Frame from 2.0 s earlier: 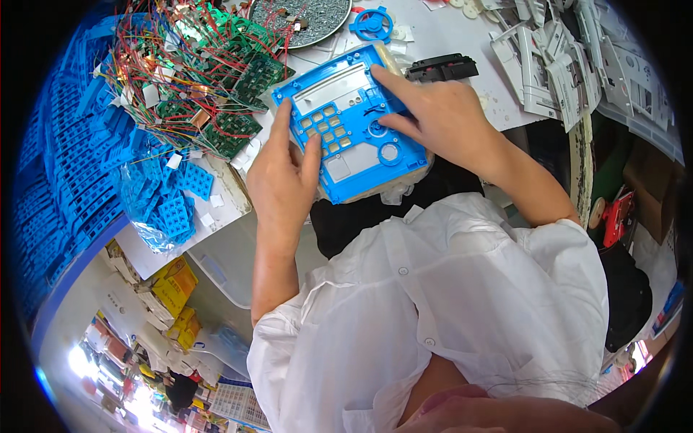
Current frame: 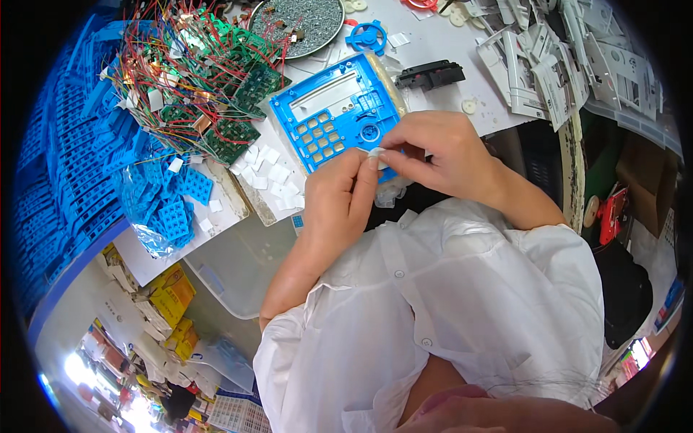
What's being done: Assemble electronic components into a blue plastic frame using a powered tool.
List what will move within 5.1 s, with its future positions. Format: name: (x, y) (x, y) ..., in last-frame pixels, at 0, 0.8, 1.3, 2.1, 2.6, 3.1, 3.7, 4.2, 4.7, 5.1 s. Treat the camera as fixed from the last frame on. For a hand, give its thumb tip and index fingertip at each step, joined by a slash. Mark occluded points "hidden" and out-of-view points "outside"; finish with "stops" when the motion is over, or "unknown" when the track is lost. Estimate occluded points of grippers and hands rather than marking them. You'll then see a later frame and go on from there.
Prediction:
small white plastic disc: (377, 157) (371, 133) stops
grey electric screwdriver: hidden hidden hidden (433, 9) (515, 107) (499, 97) (460, 80) outside outside outside
blue keypad button sheet: (195, 185) (195, 185) (195, 185) (195, 185) (195, 185) (195, 185) (195, 185) (197, 187) (246, 187) (305, 125)
left hand: (372, 161)/(372, 172) (359, 169)/(366, 140) (358, 169)/(366, 140) (301, 7)/(294, 14) (374, 149)/(371, 149) (376, 160)/(361, 138) (375, 161)/(361, 135) (207, 191)/(199, 192) (225, 206)/(230, 197) (282, 198)/(280, 185)
right hand: (396, 158)/(396, 147) (381, 132)/(391, 129) (388, 129)/(399, 122) outside (477, 206)/(426, 114) (398, 147)/(385, 106) (383, 141)/(372, 108) unknown

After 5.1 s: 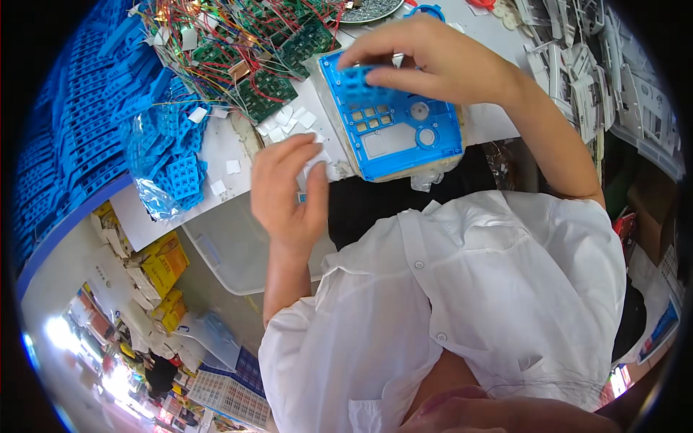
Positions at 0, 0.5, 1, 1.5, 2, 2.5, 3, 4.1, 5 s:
grey electric screwdriver: (559, 10) (547, 19) stops
blue keypad button sheet: (362, 87) (367, 109) (355, 113) hidden hidden hidden hidden (368, 111) (368, 111)
green and brown circuit board with wires: (264, 93) (264, 93) (264, 93) (264, 93) (265, 93) (217, 124) (309, 145) (297, 135) (292, 135)
left hand: (318, 163)/(320, 148) (351, 152)/(355, 139) (354, 149)/(358, 134) (353, 150)/(358, 134) (261, 124)/(248, 124) (200, 166)/(204, 170) (266, 178)/(257, 153) (304, 164)/(314, 140) (274, 155)/(291, 117)
right hand: (370, 81)/(342, 65) (369, 97)/(350, 87) (394, 159)/(355, 95) (396, 186)/(355, 110) (392, 184)/(346, 109) (353, 181)/(307, 129) (319, 136)/(303, 149) (373, 89)/(357, 111) (365, 121)/(359, 125)

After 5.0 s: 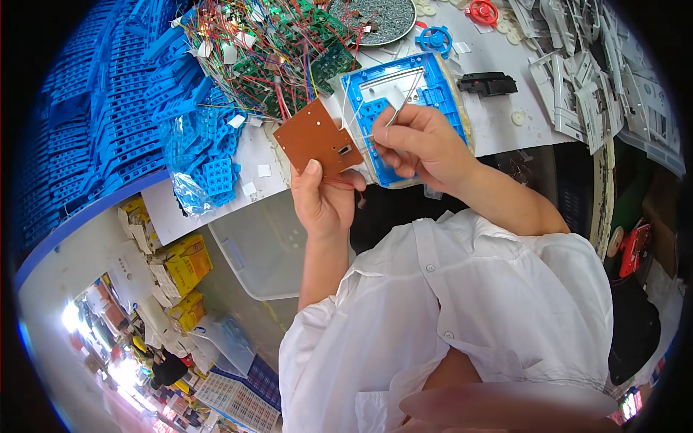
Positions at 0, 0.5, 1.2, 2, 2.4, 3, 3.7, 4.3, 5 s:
green and brown circuit board with wires: (317, 141) (303, 147) (338, 162) (403, 127) (396, 119) (388, 121) (390, 118) (380, 113) (386, 120)
left hand: (301, 157)/(317, 127) (296, 169)/(296, 130) (337, 183)/(345, 156) (399, 210)/(391, 164) (400, 211)/(394, 164) (401, 211)/(397, 167) (395, 181)/(387, 131) (393, 173)/(390, 131) outside/(376, 4)
right hand: (381, 131)/(376, 136) (401, 192)/(384, 162) (421, 154)/(403, 152) (414, 121)/(417, 112) (400, 110)/(407, 103) (397, 109)/(403, 97) (395, 97)/(395, 68) (418, 172)/(394, 113) (575, 71)/(562, 26)

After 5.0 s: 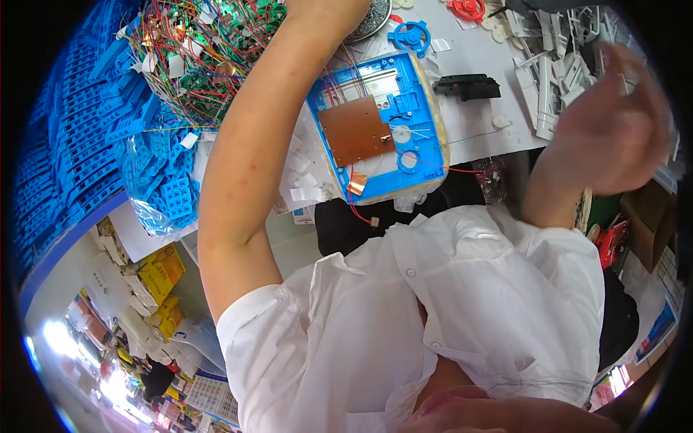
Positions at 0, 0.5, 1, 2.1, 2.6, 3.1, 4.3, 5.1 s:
grey electric screwdriver: hidden (497, 31) (581, 97) (582, 56) (547, 74) (522, 117) (553, 116) (552, 105)
left hand: outside (382, 77)/(376, 75) (383, 141)/(383, 136) outside outside (329, 133)/(326, 130) (363, 154)/(355, 157) (367, 151)/(357, 161)
right hand: (581, 100)/(573, 44) outside (542, 179)/(453, 110) (595, 82)/(536, 31) (491, 138)/(414, 89) (360, 198)/(357, 150) (460, 224)/(392, 155) (472, 194)/(393, 139)

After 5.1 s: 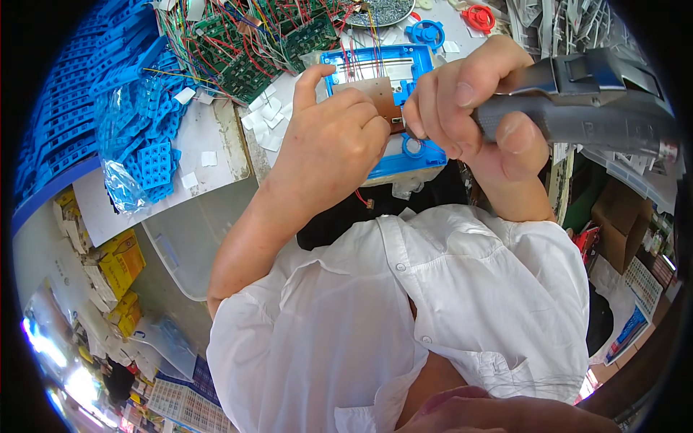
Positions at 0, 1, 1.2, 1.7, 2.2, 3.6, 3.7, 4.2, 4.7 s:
grey electric screwdriver: (563, 108) (541, 66) (547, 65) (573, 107) (561, 83) (512, 59) (496, 38) (455, 34) (494, 33)
left hand: (380, 130)/(368, 139) (366, 127)/(351, 123) (371, 126)/(359, 124) (387, 132)/(377, 136) (370, 126)/(367, 124) (364, 142)/(348, 129) (361, 149)/(349, 135) (360, 150)/(353, 134) (337, 165)/(334, 153)
right hand: (540, 152)/(471, 97) (481, 84)/(436, 52) (494, 76)/(446, 44) (565, 146)/(495, 82) (501, 88)/(455, 53) (450, 96)/(393, 51) (395, 76)/(372, 46) (324, 104)/(345, 92) outside

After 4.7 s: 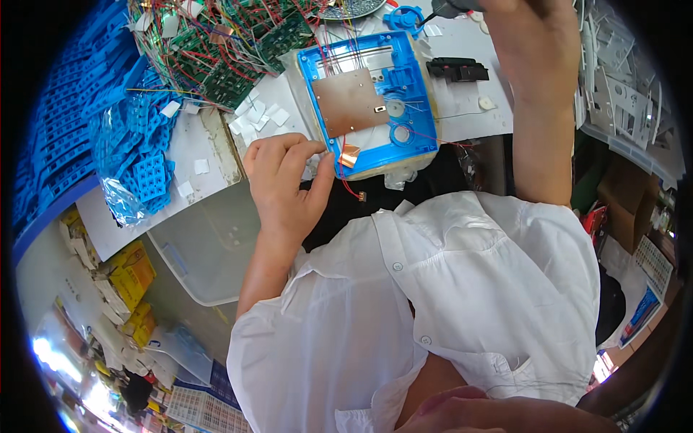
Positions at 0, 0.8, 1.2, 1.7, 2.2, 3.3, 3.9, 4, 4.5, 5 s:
left hand: (325, 162)/(319, 151) (302, 170)/(298, 160) (324, 195)/(327, 179) (344, 188)/(337, 186) (364, 157)/(361, 161) (358, 162)/(362, 160) stops

